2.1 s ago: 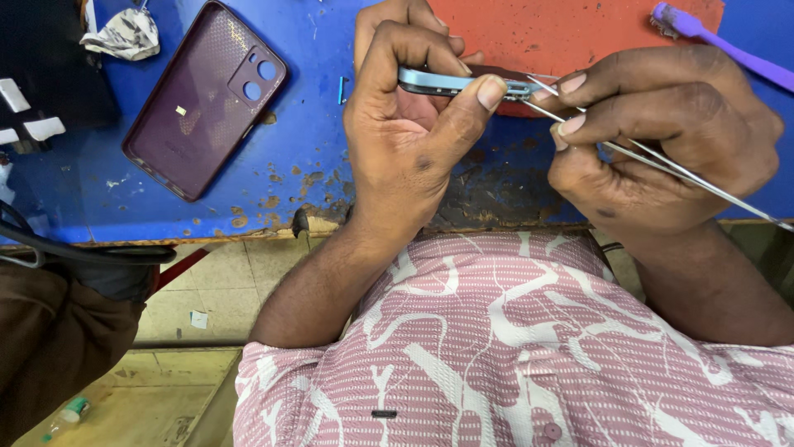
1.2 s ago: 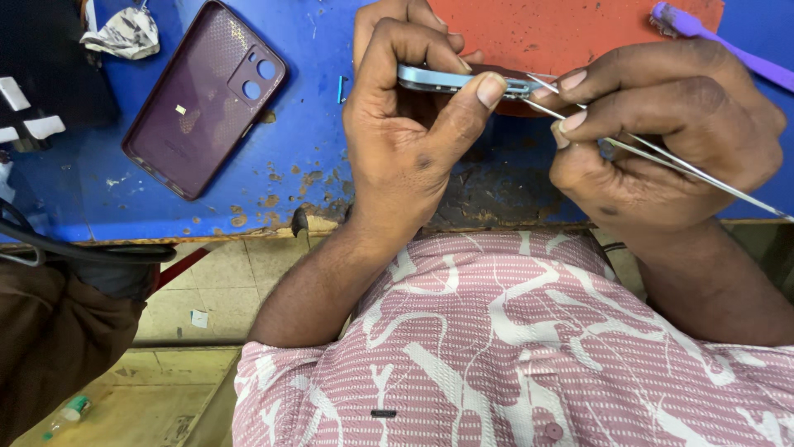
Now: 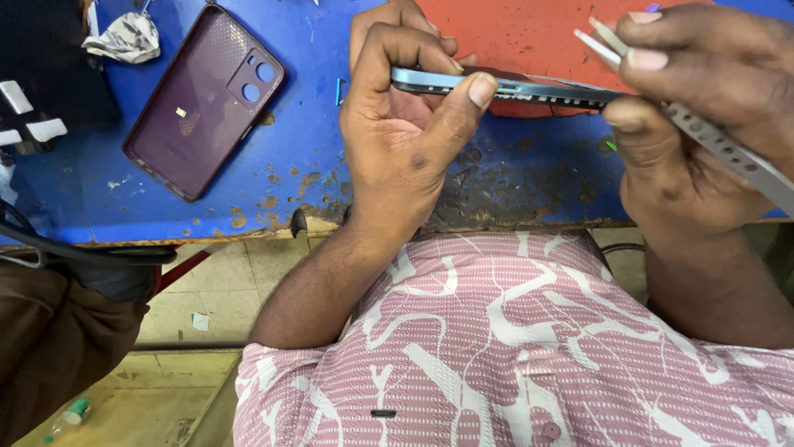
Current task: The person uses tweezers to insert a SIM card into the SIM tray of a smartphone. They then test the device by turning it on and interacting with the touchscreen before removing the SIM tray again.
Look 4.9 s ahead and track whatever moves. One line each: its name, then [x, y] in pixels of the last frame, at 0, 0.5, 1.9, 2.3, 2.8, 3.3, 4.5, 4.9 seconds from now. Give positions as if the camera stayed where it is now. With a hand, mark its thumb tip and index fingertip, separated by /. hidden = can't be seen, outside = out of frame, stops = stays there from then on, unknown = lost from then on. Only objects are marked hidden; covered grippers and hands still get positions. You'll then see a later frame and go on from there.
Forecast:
light blue smartphone: [509, 89] [512, 89] [498, 94] [495, 91] [477, 83] [460, 80] [486, 93] [490, 93]
metal tweezers: [701, 128] [569, 149] [578, 182] outside outside [752, 151] [622, 181] [612, 177]
left hand: [483, 85]/[448, 83] [488, 85]/[451, 83] [473, 98]/[444, 89] [468, 99]/[426, 86] [444, 83]/[408, 78] [426, 82]/[390, 77] [460, 98]/[427, 93] [464, 102]/[435, 93]
right hand: [617, 95]/[652, 65] [574, 95]/[562, 54] [555, 115]/[578, 76] outside [726, 138]/[774, 136] [683, 128]/[713, 130] [534, 151]/[584, 140] [525, 132]/[571, 129]

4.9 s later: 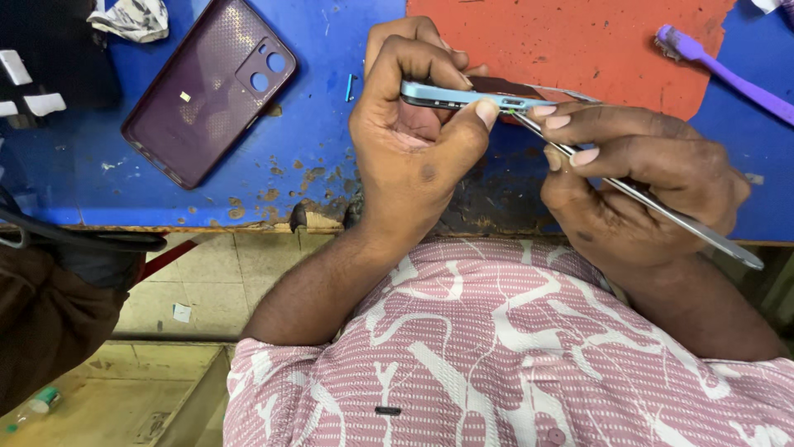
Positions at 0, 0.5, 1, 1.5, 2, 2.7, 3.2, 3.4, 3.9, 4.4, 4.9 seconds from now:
metal tweezers: [635, 192] [641, 187] [646, 185] [650, 191] [644, 188] [641, 186] [639, 185] [639, 185] [599, 209] [555, 205] [558, 205]
right hand: [547, 143]/[597, 143] [550, 146]/[605, 139] [556, 145]/[608, 138] [558, 149]/[608, 145] [551, 154]/[603, 144] [550, 151]/[590, 143] [551, 148]/[608, 138] [555, 152]/[600, 141] [542, 153]/[561, 165] [528, 153]/[527, 176] [534, 157]/[532, 176]

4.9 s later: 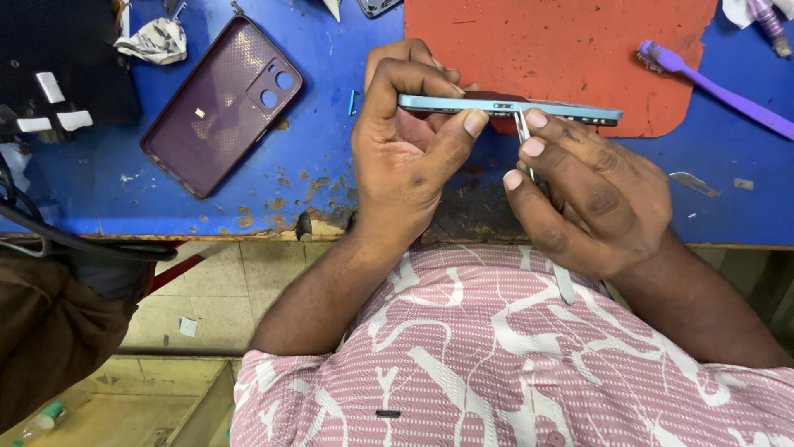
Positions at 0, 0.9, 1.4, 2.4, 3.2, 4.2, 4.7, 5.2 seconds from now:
light blue smartphone: [509, 108] [512, 109] [515, 112] [525, 97] [519, 96] [511, 84] [479, 72] [487, 82]
metal tweezers: [543, 205] [628, 174] [597, 175] [624, 151] [612, 153] [645, 134] [595, 176] [545, 218]
left hand: [479, 117]/[448, 104] [482, 121]/[461, 111] [485, 119]/[465, 106] [497, 98]/[475, 79] [488, 102]/[474, 81] [488, 85]/[460, 56] [409, 64]/[524, 67] [407, 90]/[505, 89]
right hand: [519, 159]/[517, 177] [563, 135]/[567, 108] [517, 121]/[539, 108] [536, 96]/[559, 87] [531, 88]/[545, 89] [569, 103]/[581, 81] [538, 128]/[548, 96] [504, 170]/[479, 144]

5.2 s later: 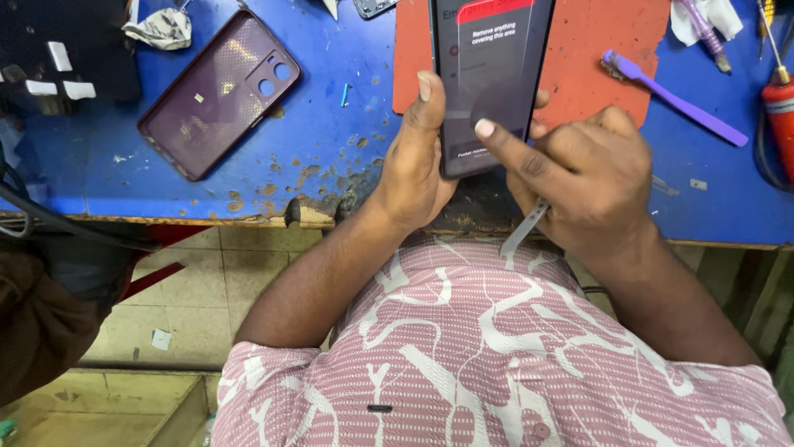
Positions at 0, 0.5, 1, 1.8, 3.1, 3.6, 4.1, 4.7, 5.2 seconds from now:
light blue smartphone: [491, 75] [492, 79] [508, 114] [522, 126] [530, 120] [542, 122] [539, 123] [536, 121] [520, 123]
metal tweezers: [543, 205] [625, 204] [696, 114] [684, 108] [730, 91] [737, 93] stops
left hand: [415, 79]/[507, 84] [414, 78]/[516, 91] [425, 89]/[550, 130] [436, 102]/[546, 145] [459, 112]/[543, 132] [466, 118]/[548, 135] [465, 118]/[546, 135] [461, 116]/[547, 134] [444, 100]/[544, 140]
right hand: [504, 161]/[484, 131] [587, 124]/[569, 104] [585, 128]/[570, 137] [587, 151]/[584, 151] [645, 62]/[629, 73] [620, 62]/[625, 36] [633, 66]/[626, 41] [625, 66]/[622, 41] [626, 83]/[619, 42]

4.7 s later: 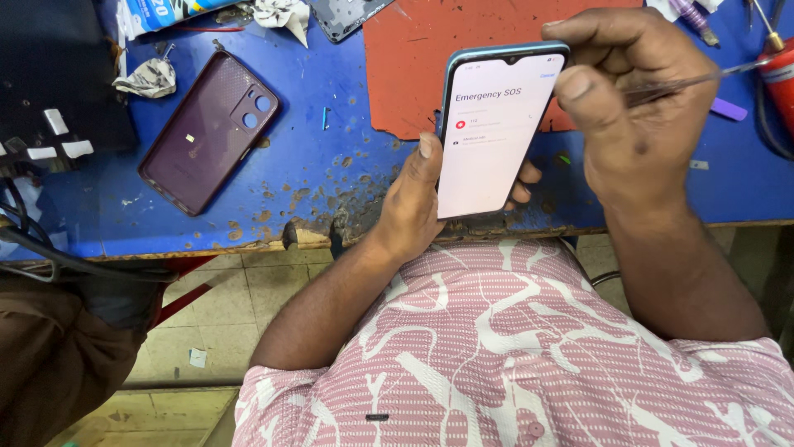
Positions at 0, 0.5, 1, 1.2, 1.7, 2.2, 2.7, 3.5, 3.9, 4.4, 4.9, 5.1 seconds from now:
light blue smartphone: [495, 133] [481, 135] [472, 137] [475, 143] [479, 147] [481, 145] [483, 149] [480, 131] [451, 85] [471, 101] stops
metal tweezers: [682, 84] [683, 89] [637, 113] [631, 109] [630, 112] [630, 106] [621, 110] [643, 103] [608, 157] [619, 161] [619, 170] [614, 165]
left hand: [418, 138]/[516, 139] [401, 123]/[511, 147] [393, 120]/[509, 154] [398, 122]/[511, 157] [398, 128]/[507, 161] [399, 128]/[506, 160] [406, 131]/[511, 163] [396, 131]/[502, 148] [392, 131]/[392, 51] [446, 98]/[417, 84] [443, 104]/[412, 94] [446, 102]/[415, 96]
right hand: [569, 71]/[567, 44] [571, 89]/[560, 48] [540, 152]/[538, 157] [542, 154]/[540, 155] [541, 160]/[543, 161] [541, 158]/[542, 157] [541, 161]/[544, 163] [551, 145]/[542, 142] [502, 158]/[517, 138] [565, 123]/[562, 66] [595, 111]/[584, 87] [591, 107]/[574, 79]

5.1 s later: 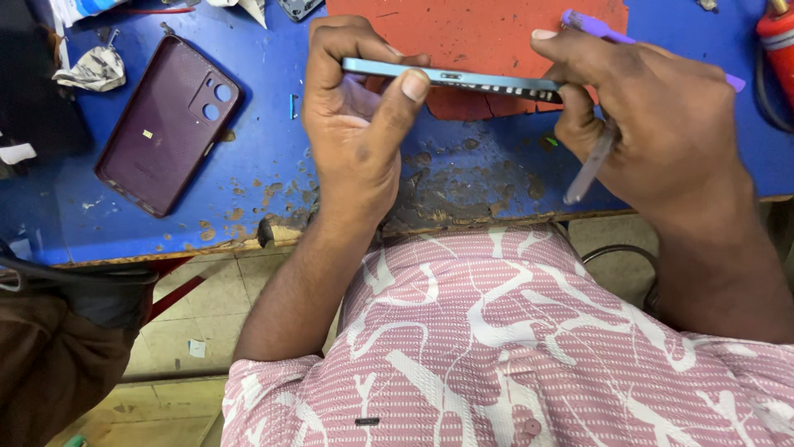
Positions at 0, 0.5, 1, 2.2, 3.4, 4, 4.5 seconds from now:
light blue smartphone: [454, 81] [451, 80] [455, 87] [455, 96] stops
metal tweezers: [607, 140] [535, 145] [503, 138] [504, 145] [600, 133] [595, 137] [588, 141]
left hand: [423, 78]/[388, 72] [422, 83]/[390, 74] [434, 101]/[410, 94] [438, 117]/[425, 101] [440, 114]/[422, 94] [446, 115]/[428, 99] [448, 116]/[430, 100]
right hand: [581, 77]/[562, 46] [529, 73]/[494, 39] [489, 70]/[511, 61] [486, 94]/[498, 75] [503, 116]/[522, 104] [498, 122]/[521, 107] [489, 122]/[517, 103]

